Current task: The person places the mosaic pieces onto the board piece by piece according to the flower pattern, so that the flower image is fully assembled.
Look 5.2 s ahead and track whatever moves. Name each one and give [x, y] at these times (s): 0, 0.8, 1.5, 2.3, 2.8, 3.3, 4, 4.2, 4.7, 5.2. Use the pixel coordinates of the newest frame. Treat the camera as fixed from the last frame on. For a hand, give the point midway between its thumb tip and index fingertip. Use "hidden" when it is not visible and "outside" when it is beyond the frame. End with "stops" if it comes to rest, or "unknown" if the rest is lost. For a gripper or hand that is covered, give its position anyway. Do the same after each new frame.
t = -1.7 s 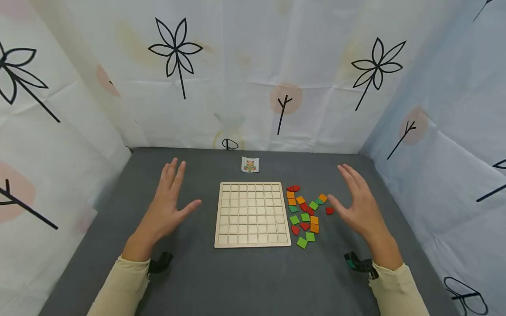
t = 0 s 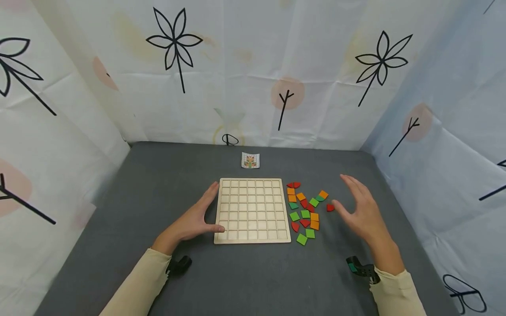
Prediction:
left hand: [220, 206] [222, 220] stops
right hand: [337, 190] [335, 195] [332, 204] [330, 208] [329, 209] [328, 209] [329, 212] stops

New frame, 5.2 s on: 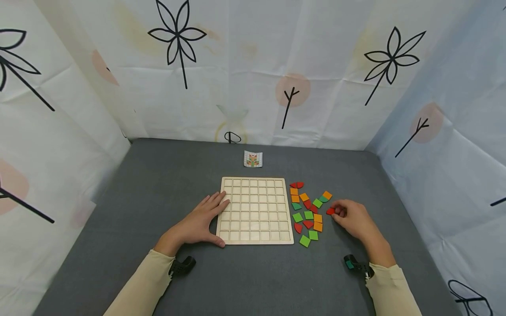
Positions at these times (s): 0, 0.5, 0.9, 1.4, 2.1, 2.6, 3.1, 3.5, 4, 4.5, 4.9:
red quarter-circle mosaic piece: [330, 212] [330, 209] [330, 206] [326, 202] [317, 196] [310, 192] [306, 191] [302, 189] [294, 186] [286, 182] [282, 182]
right hand: [331, 215] [332, 213] [330, 210] [328, 206] [319, 199] [310, 196] [308, 195] [303, 194] [294, 191] [287, 186] [283, 185]

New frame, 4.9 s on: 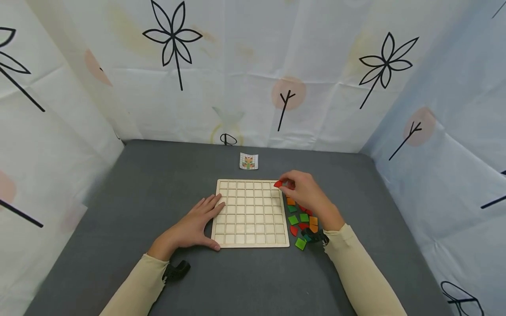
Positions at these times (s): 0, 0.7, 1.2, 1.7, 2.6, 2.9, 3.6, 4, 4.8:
red quarter-circle mosaic piece: [277, 184] [270, 185] [265, 186] [261, 188] [258, 192] stops
right hand: [278, 187] [270, 186] [264, 188] [261, 190] [258, 193] [258, 194] [258, 193] [258, 193] [273, 182]

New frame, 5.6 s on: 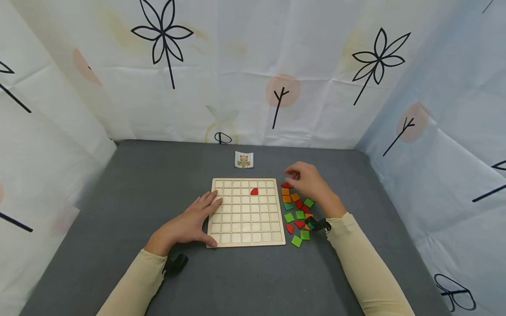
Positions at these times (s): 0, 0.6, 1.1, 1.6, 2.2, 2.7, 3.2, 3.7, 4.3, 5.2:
red triangular mosaic piece: [285, 185] [285, 185] [285, 185] [285, 184] [282, 183] [282, 181] [281, 180] [280, 178] [270, 177] [258, 180]
right hand: [285, 178] [287, 179] [284, 183] [284, 186] [282, 185] [280, 185] [279, 185] [277, 182] [268, 181] [255, 184]

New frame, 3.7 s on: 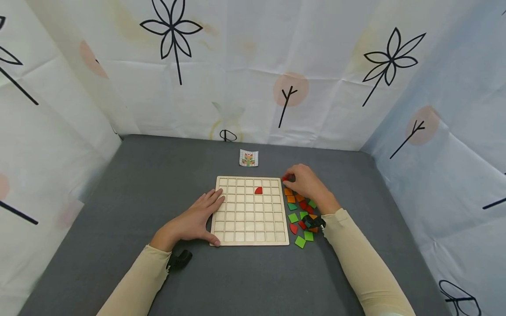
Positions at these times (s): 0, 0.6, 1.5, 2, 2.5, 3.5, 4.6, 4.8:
red triangular mosaic piece: [285, 178] [276, 177] [263, 179] [257, 181] [253, 184] [249, 188] stops
right hand: [282, 182] [273, 181] [260, 183] [254, 186] [249, 188] stops

